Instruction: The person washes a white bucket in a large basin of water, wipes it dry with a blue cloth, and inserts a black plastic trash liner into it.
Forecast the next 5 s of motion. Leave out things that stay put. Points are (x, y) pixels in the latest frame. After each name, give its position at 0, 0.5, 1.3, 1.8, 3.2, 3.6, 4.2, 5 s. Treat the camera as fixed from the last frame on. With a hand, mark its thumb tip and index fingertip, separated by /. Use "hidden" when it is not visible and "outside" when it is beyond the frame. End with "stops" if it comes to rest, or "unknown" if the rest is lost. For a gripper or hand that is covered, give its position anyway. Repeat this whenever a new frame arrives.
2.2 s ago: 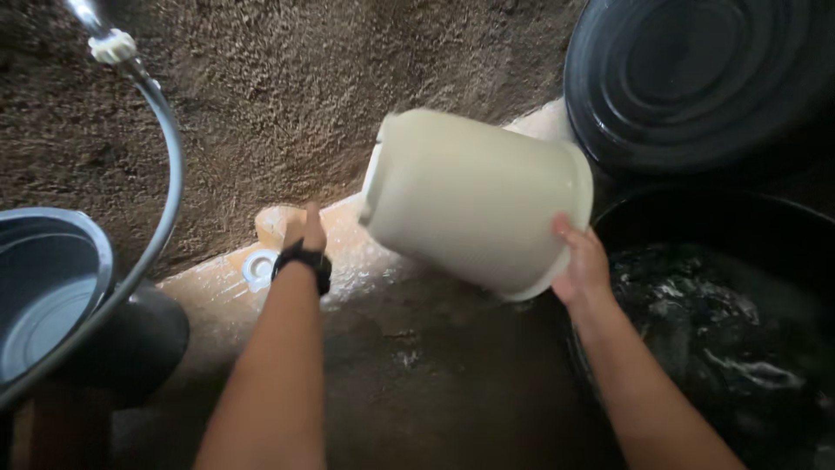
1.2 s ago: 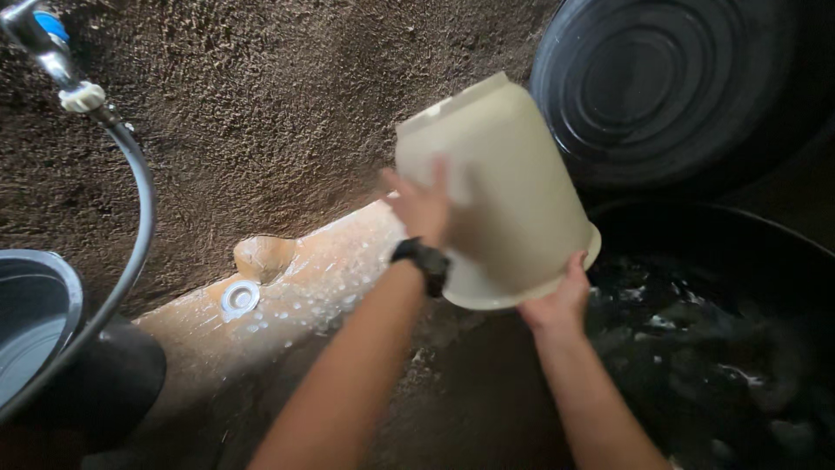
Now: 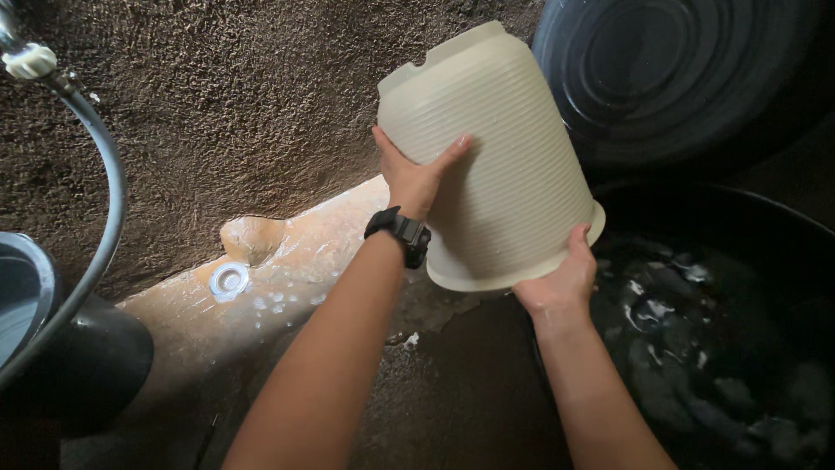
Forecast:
white plastic bucket: (491, 162) (490, 165) (483, 177) (486, 172) outside outside outside outside
left hand: (466, 144)/(374, 126) (469, 145)/(375, 127) (465, 158)/(369, 141) (406, 119)/(363, 124) (605, 456)/(583, 432) outside outside outside
right hand: (585, 225)/(547, 200) (586, 227)/(546, 201) (576, 242)/(540, 218) (579, 251)/(544, 224) outside outside outside outside

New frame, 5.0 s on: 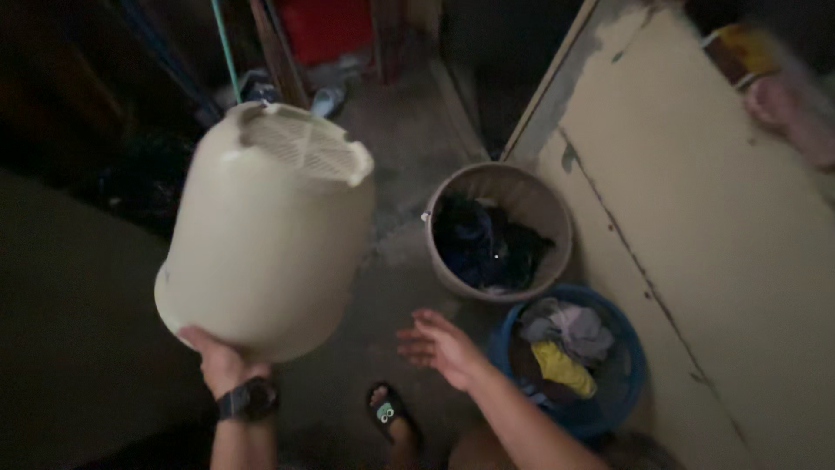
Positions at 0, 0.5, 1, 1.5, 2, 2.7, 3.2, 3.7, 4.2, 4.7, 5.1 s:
white plastic bucket: (267, 235) (343, 195) (331, 204) (345, 194) (339, 190) (333, 200) (332, 224) (260, 207) (91, 240) (65, 235) (47, 209)
blue cloth: (459, 255) (459, 255) (459, 255) (468, 256) (475, 225) (450, 212) (470, 195) (347, 139) (242, 174) (218, 186) (102, 194)
left hand: (176, 339)/(208, 331) (330, 213)/(317, 214) (339, 224)/(334, 228) (347, 215)/(340, 221) (343, 207)/(336, 214) (342, 220)/(337, 232) (315, 241)/(314, 248) (227, 242)/(239, 236) (79, 260)/(117, 262) (76, 255)/(109, 262) (2, 213)/(28, 225)
right hand: (421, 324)/(414, 317) (428, 263)/(426, 264) (453, 265)/(453, 262) (471, 287)/(462, 262) (505, 233)/(506, 226) (462, 216)/(466, 199) (488, 196)/(480, 183) (381, 152)/(349, 138) (136, 132)/(101, 105) (109, 117)/(73, 103) outside

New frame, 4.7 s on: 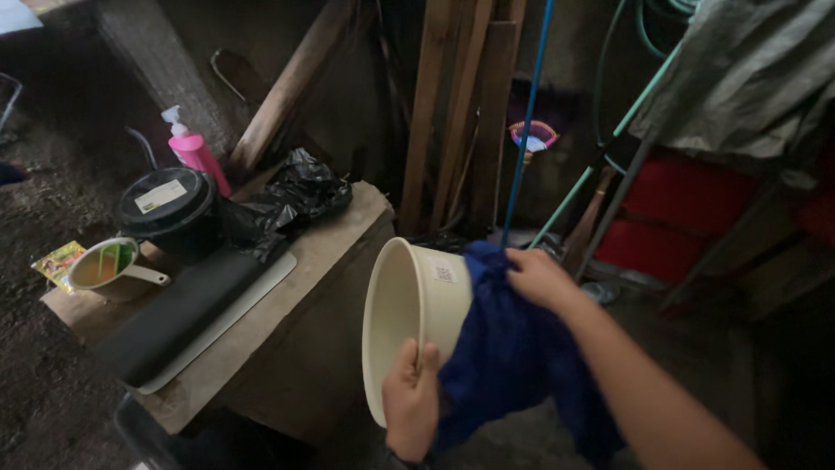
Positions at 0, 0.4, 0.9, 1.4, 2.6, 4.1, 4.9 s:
white plastic bucket: (431, 326) (450, 321) (470, 269) (435, 258) (436, 330) (402, 302) (423, 218)
blue cloth: (522, 355) (484, 338) (456, 318) (436, 315) (560, 291) (549, 291) (514, 312)
left hand: (429, 345)/(432, 356) (436, 313)/(431, 318) (380, 268)/(391, 260) (371, 251)/(382, 257) (374, 276)/(344, 298) (258, 245)/(275, 273) (365, 266)/(380, 279)
right hand: (501, 275)/(487, 254) (408, 282)/(416, 239) (415, 296)/(411, 258) (428, 311)/(427, 274) (468, 190)/(469, 198) (470, 220)/(460, 211) (448, 251)/(456, 218)

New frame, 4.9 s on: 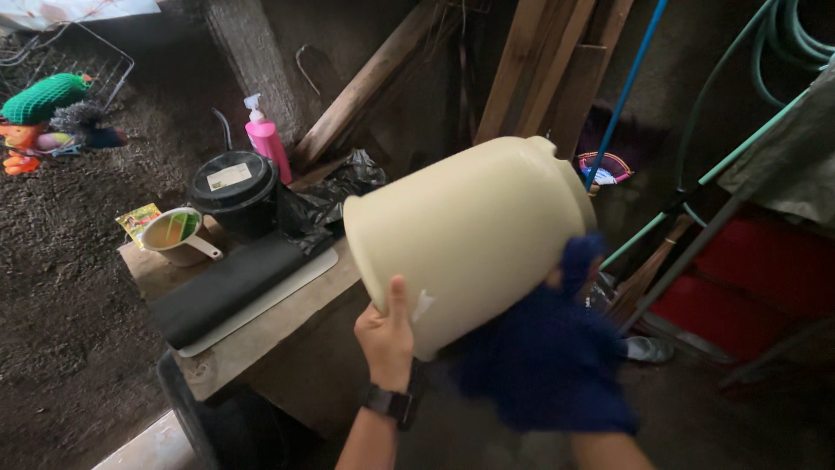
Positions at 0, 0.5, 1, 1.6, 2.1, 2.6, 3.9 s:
white plastic bucket: (467, 242) (436, 244) (512, 216) (462, 255) (507, 270) (501, 345) (453, 342)
blue cloth: (548, 359) (535, 397) (533, 370) (524, 383) (442, 403) (388, 347) (398, 363)
left hand: (401, 281)/(413, 295) (490, 320)/(492, 319) (491, 373)/(454, 339) (424, 330)/(408, 312) (423, 322)/(416, 310) (404, 273)/(413, 263) (469, 338)/(457, 318)
right hand: (488, 282)/(501, 249) (507, 291)/(513, 271) (513, 307)/(510, 304) (559, 322)/(559, 303) (574, 301)/(588, 268) (580, 346)/(577, 292) (528, 319)/(507, 272)

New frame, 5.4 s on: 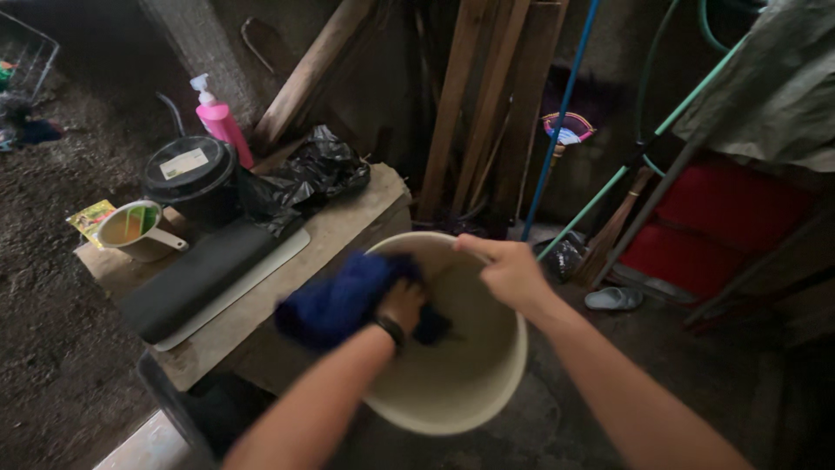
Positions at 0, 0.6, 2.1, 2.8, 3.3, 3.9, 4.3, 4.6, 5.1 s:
white plastic bucket: (444, 337) (421, 322) (465, 260) (431, 278) (493, 318) (467, 313) (483, 310) (535, 353) (575, 301)
blue cloth: (352, 303) (399, 355) (476, 394) (571, 338) (538, 350) (532, 276) (591, 273) (550, 248) (694, 468)
left hand: (433, 308)/(429, 291) (439, 334)/(437, 324) (441, 331)/(438, 321) (401, 330)/(362, 301) (426, 347)/(409, 286) (421, 359)/(401, 317) (413, 358)/(409, 321) (427, 364)/(438, 318) (512, 346)/(498, 306)
right hand: (489, 274)/(459, 246) (482, 257)/(454, 231) (545, 277)/(571, 222) (584, 352)/(585, 307) (511, 334)/(483, 322) (561, 288)/(533, 267) (585, 271)/(585, 257) (566, 273)/(566, 260) (701, 452)/(708, 429)

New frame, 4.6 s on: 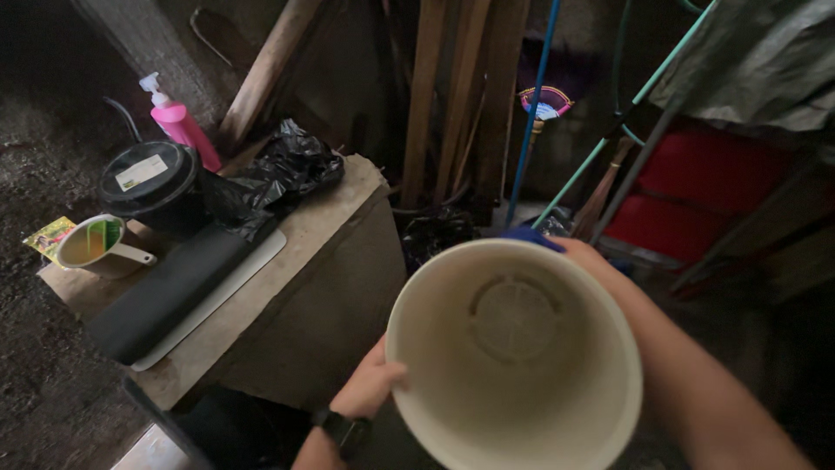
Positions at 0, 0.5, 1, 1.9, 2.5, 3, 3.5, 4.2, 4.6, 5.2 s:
white plastic bucket: (514, 355) (552, 297) (660, 363) (341, 278) (267, 232) (274, 195) (281, 126) stops
blue cloth: (528, 238) (682, 449) outside hidden hidden hidden hidden hidden hidden hidden
black plastic trash liner: (277, 178) (277, 178) (277, 178) (277, 178) (277, 178) (307, 110) (336, 113) (393, 119) (392, 172) (412, 175)
left hand: (402, 376)/(413, 324) (491, 348)/(476, 305) (585, 387)/(582, 339) (311, 361)/(279, 347) (238, 312)/(210, 295) (247, 263)/(211, 251) (254, 159)/(216, 156) (352, 121)/(300, 102) (315, 216)/(287, 224) (272, 309)/(264, 320)
right hand: (546, 263)/(546, 249) (689, 434)/(696, 408) outside (436, 265)/(406, 225) (351, 179)/(354, 143) (328, 122)/(329, 126) (379, 59)/(375, 58) (378, 67)/(358, 60) (387, 101)/(361, 75) (441, 53)/(423, 28)

